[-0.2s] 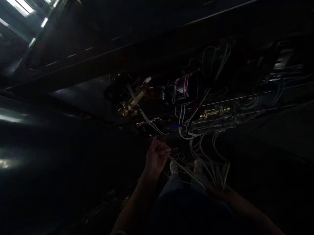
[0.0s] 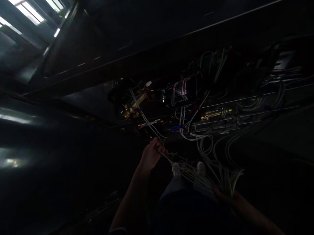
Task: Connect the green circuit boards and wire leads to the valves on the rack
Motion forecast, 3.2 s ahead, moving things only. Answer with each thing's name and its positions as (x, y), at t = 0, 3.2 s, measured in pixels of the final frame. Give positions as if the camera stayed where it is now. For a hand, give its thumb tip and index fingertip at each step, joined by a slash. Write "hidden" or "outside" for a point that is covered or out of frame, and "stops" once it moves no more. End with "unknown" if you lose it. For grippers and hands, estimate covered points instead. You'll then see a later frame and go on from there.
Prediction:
bundle of white wire leads with metal tips: (199, 178) (193, 171)
left hand: (154, 137)/(158, 147) (176, 149)/(180, 164)
right hand: (214, 188)/(216, 196) (205, 171)/(200, 177)

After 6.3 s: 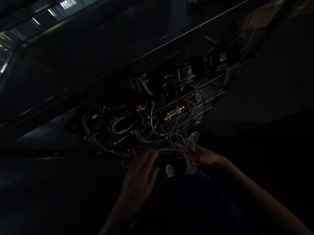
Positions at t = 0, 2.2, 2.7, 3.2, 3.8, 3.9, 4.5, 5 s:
bundle of white wire leads with metal tips: (187, 146) (205, 158) (166, 152) (198, 158) (232, 152) (234, 150) (225, 148) (225, 149)
left hand: (149, 166)/(150, 151) (215, 157)/(205, 161) unknown
right hand: (184, 156)/(188, 161) (215, 146)/(216, 150) (247, 154)/(241, 150) (265, 152)/(262, 162) (219, 155)/(227, 149) (225, 155)/(228, 151) (229, 158)/(220, 157) (229, 157)/(220, 156)

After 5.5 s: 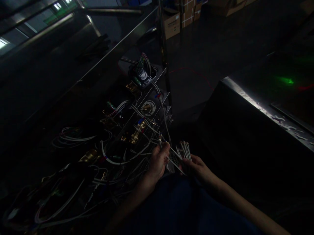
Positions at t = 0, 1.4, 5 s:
bundle of white wire leads with metal tips: (177, 154) (182, 151) (216, 162)
left hand: (171, 144)/(168, 148) (178, 164)/(180, 164) (185, 148)/(187, 149)
right hand: (182, 158)/(181, 160) (180, 149)/(184, 154) unknown

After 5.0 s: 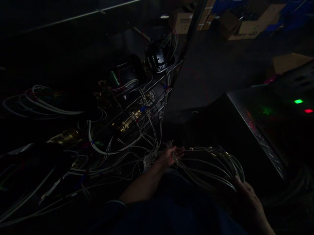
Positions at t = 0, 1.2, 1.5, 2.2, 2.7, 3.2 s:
bundle of white wire leads with metal tips: (204, 164) (187, 151) (182, 149) (177, 151) (155, 155) (188, 152)
left hand: (177, 147)/(179, 148) (190, 138)/(189, 142) (187, 143)/(187, 147) (180, 150)/(180, 154) (162, 148)/(162, 152) (191, 167)/(185, 158)

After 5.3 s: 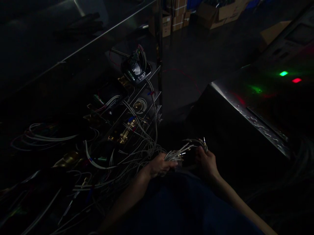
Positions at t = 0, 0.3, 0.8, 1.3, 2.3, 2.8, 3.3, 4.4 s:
bundle of white wire leads with metal tips: (181, 153) (171, 150) (172, 149) (171, 151) (166, 149) (168, 148) (168, 150) (173, 155)
left hand: (178, 162)/(173, 165) (167, 147)/(170, 153) (178, 149)/(179, 152) (176, 149)/(176, 151) (172, 147)/(172, 152) (174, 153)/(173, 152) (178, 158)/(174, 156) (178, 163)/(178, 164)
right hand: (196, 145)/(197, 150) (198, 145)/(198, 149) (185, 151)/(183, 154) (176, 157)/(176, 160) (173, 167)/(175, 172) (174, 151)/(174, 159) (172, 152)/(172, 156) (177, 149)/(176, 153)

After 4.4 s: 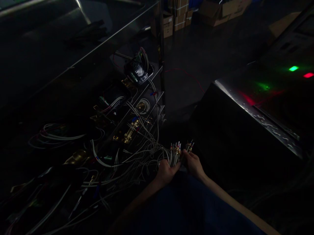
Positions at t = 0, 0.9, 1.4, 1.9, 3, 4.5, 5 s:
bundle of white wire leads with metal tips: (177, 154) (186, 171) (181, 155) (175, 152) (171, 141) outside outside
left hand: (182, 162)/(182, 163) (182, 185)/(180, 181) (182, 168)/(182, 169) (174, 156)/(176, 166) (179, 146)/(178, 147) unknown
right hand: (180, 149)/(180, 153) (190, 132)/(185, 132) (197, 126)/(195, 124) (210, 123)/(209, 121) (181, 156)/(179, 155) outside outside

